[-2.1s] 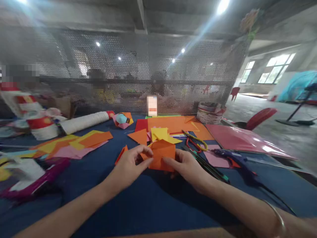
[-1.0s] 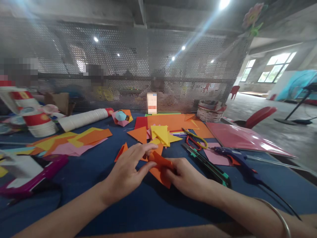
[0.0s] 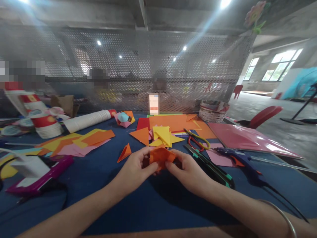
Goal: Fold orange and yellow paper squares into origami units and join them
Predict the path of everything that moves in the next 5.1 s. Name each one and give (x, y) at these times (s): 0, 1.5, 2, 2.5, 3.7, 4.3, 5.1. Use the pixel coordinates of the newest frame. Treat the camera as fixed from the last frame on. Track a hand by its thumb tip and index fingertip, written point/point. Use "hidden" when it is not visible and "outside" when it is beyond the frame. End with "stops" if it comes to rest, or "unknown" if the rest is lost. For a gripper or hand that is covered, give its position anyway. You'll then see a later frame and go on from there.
orange paper folded into a small origami unit: (161, 158) (152, 163) (150, 161) (151, 160) (151, 159) (153, 159) (155, 161)
left hand: (162, 163)/(162, 158) (160, 158)/(161, 163) (159, 155)/(158, 158) (159, 155)/(156, 158) (157, 153)/(158, 154) (160, 158)/(160, 158) (162, 161)/(163, 161)
right hand: (165, 162)/(161, 163) (166, 167)/(160, 171) (165, 166)/(161, 160) (158, 166)/(162, 175) (155, 168)/(156, 180) (160, 170)/(162, 180) (156, 175)/(162, 182)

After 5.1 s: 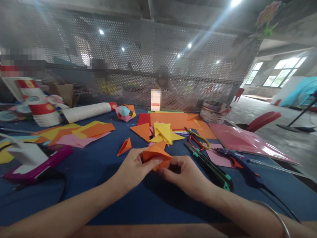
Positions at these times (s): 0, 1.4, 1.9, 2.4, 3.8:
orange paper folded into a small origami unit: (157, 157) (156, 157) (157, 160) (160, 160) (159, 163)
left hand: (164, 157)/(165, 157) (162, 161)/(160, 167) (162, 161)/(167, 163) (161, 160)/(164, 167) (161, 164)/(166, 164)
right hand: (158, 171)/(163, 178) (165, 163)/(162, 164) (167, 161)/(168, 143) (168, 160)/(163, 149) (166, 170)/(158, 153)

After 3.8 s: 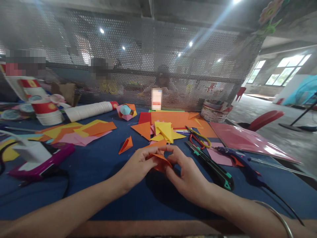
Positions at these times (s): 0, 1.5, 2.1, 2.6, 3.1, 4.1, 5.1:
orange paper folded into a small origami unit: (160, 161) (165, 158) (165, 156) (167, 160) (163, 155) hidden (133, 135)
left hand: (162, 162)/(167, 162) (162, 157)/(159, 170) (158, 155)/(152, 168) (161, 160)/(156, 172) (160, 154)/(154, 165) (140, 135)/(133, 137) (157, 146)/(155, 143)
right hand: (167, 168)/(159, 151) (169, 164)/(169, 171) (172, 162)/(172, 169) (169, 166)/(170, 173) (171, 159)/(165, 162) (172, 152)/(166, 149) (174, 153)/(171, 157)

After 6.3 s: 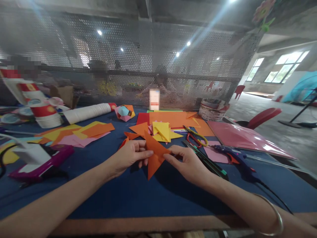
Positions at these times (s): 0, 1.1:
orange paper square folded diagonally: (155, 155) (152, 171)
right hand: (164, 155)/(166, 163) (169, 149)/(172, 156)

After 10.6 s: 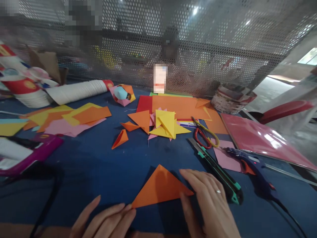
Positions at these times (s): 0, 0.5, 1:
orange paper square folded diagonally: (160, 187) (155, 194) (156, 201)
right hand: (189, 192)/(182, 174) (173, 186)/(163, 178) (170, 210)/(162, 223)

